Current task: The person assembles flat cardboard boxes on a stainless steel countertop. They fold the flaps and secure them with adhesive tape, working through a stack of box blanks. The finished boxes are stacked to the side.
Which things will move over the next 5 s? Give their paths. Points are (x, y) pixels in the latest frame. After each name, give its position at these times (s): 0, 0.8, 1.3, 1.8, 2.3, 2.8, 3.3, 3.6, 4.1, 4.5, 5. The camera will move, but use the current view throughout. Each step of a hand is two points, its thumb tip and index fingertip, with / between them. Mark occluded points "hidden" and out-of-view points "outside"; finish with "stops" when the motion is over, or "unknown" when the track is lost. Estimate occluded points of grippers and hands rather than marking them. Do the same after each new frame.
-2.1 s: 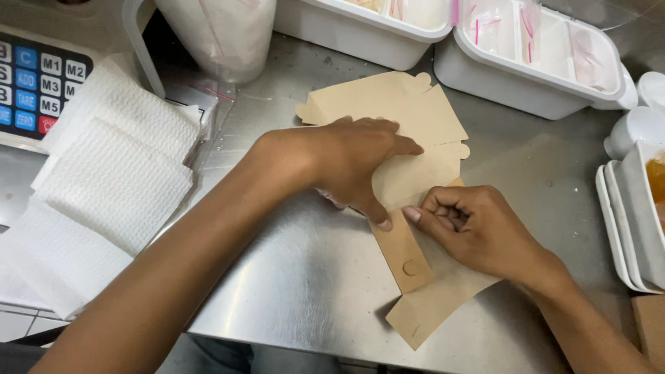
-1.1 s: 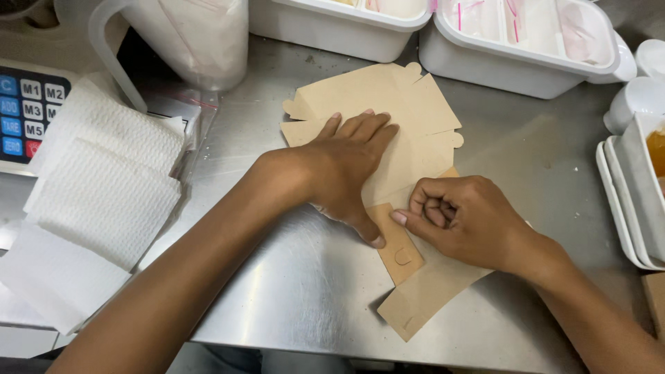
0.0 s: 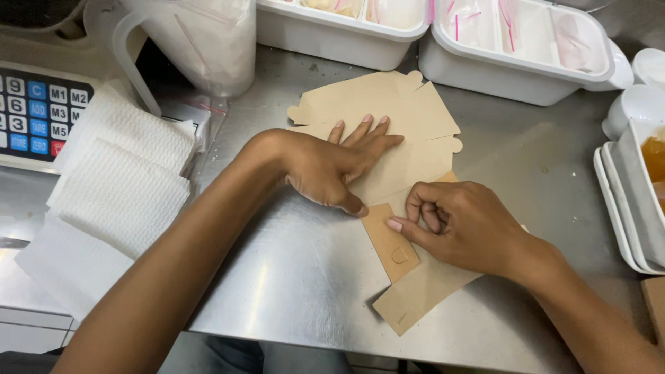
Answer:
flat brown cardboard box blank: (384, 181) (384, 178) (386, 179) (390, 179) (390, 180) (395, 180) (400, 183) (398, 178) (401, 184) (414, 177) (434, 150)
left hand: (366, 216)/(401, 135) (381, 275)/(399, 132) (389, 284)/(408, 136) (368, 211)/(401, 127) (377, 244)/(403, 126) (395, 282)/(421, 149) (415, 221)/(430, 205) (401, 285)/(435, 195) (477, 271)/(459, 186) (478, 300)/(505, 229) (502, 178)/(564, 152)
right hand: (393, 225)/(421, 225) (390, 225)/(419, 228) (390, 222)/(423, 227) (388, 221)/(419, 229) (388, 221)/(419, 228) (406, 211)/(435, 231) (468, 218)/(474, 188) (495, 172)/(480, 171) (523, 163)/(548, 181) (564, 154)/(545, 139) (602, 110)/(557, 137)

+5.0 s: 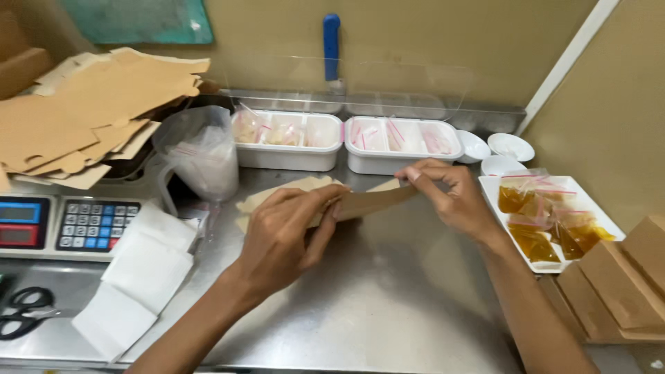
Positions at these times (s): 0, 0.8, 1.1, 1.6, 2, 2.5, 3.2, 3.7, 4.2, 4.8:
flat brown cardboard box blank: (317, 204) (293, 271) (294, 269) (297, 280) (292, 271) (283, 260) stops
left hand: (336, 207)/(348, 190) (347, 190)/(330, 181) (341, 239)/(314, 217) (341, 281)/(313, 231) (345, 294)/(342, 239) (327, 295)/(338, 206) (340, 289)/(362, 226) stops
right hand: (408, 171)/(400, 189) (353, 238)/(340, 248) (351, 244)/(350, 252) (354, 239)/(375, 244) (370, 259)/(376, 267) (353, 267)/(364, 269) (368, 229)/(374, 227) (363, 240)/(373, 242) (359, 253)/(371, 254) (354, 276)/(366, 275)

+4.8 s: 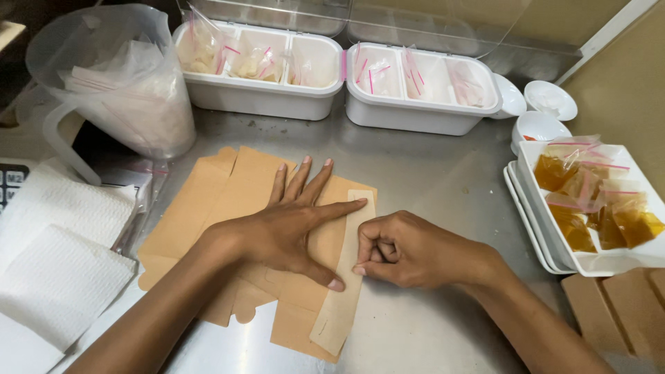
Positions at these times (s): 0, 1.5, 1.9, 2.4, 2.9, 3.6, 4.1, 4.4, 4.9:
right hand: (355, 272)/(371, 273) (346, 350)/(356, 342) (357, 252)/(368, 254) (379, 195)/(389, 204) (373, 219)/(405, 224) (365, 235)/(404, 237) (357, 259)/(398, 258) (355, 274)/(397, 271) (349, 307)/(384, 300)

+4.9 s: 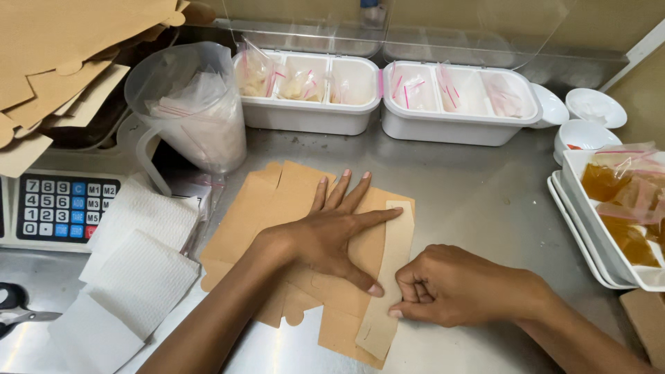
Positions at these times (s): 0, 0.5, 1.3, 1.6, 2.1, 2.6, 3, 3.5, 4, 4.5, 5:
left hand: (376, 299)/(402, 211) (377, 300)/(402, 211) (379, 301)/(401, 212) (379, 301)/(404, 212) (380, 302)/(405, 212) (380, 302)/(404, 212) (380, 301)/(403, 212) (380, 302)/(402, 212) (380, 301)/(402, 212) (378, 301)/(402, 212) (382, 309)/(389, 194)
right hand: (391, 316)/(427, 309) (386, 338)/(423, 329) (404, 229)/(433, 247) (408, 220)/(437, 235) (412, 221)/(445, 235) (406, 248)/(443, 254) (402, 277)/(440, 279) (398, 302)/(435, 301) (395, 318)/(432, 313) (394, 322)/(427, 318) (393, 249)/(432, 266)

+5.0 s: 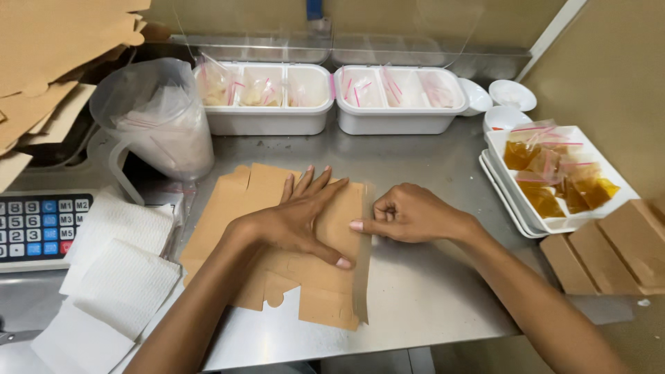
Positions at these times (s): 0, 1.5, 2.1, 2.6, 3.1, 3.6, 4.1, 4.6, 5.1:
flat brown cardboard box blank: (283, 239) (381, 210) (300, 257) (304, 246) (303, 250) (297, 248) (298, 254) stops
left hand: (350, 276)/(348, 180) (336, 205)/(309, 111) (397, 285)/(390, 236) (390, 296)/(396, 242) (397, 309)/(407, 258) (383, 288)/(388, 280) (375, 296)/(380, 234) (381, 298)/(377, 226) (380, 300)/(356, 183)
right hand: (356, 226)/(390, 237) (508, 250)/(509, 263) (410, 324)/(383, 312) (431, 265)/(438, 232) (432, 278)/(419, 258) (410, 305)/(393, 299) (386, 272)/(390, 210) (390, 279)/(386, 214) (396, 275)/(356, 179)

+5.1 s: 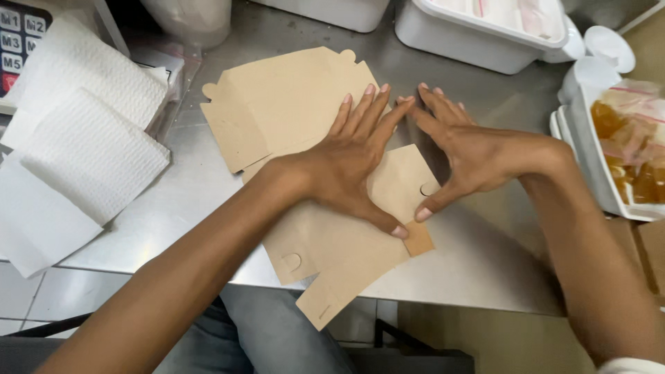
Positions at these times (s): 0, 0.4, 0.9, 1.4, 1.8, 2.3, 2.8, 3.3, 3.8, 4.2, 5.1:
flat brown cardboard box blank: (316, 171) (315, 171) (316, 173) (320, 175) (321, 176) (323, 178) (321, 179) (322, 178) (326, 179) stops
left hand: (404, 240)/(411, 97) (413, 234)/(418, 117) (414, 236)/(417, 122) (415, 237)/(422, 124) (414, 239)/(422, 125) (415, 241)/(423, 125) (412, 242)/(423, 123) (413, 240)/(422, 124) (413, 239)/(422, 125) (412, 239)/(421, 127) (406, 255)/(422, 129)
right hand: (423, 218)/(403, 98) (420, 227)/(401, 106) (420, 245)/(404, 114) (421, 254)/(403, 120) (421, 260)/(403, 120) (415, 243)/(404, 116) (420, 229)/(403, 114) (418, 251)/(401, 126) (418, 255)/(402, 125) stops

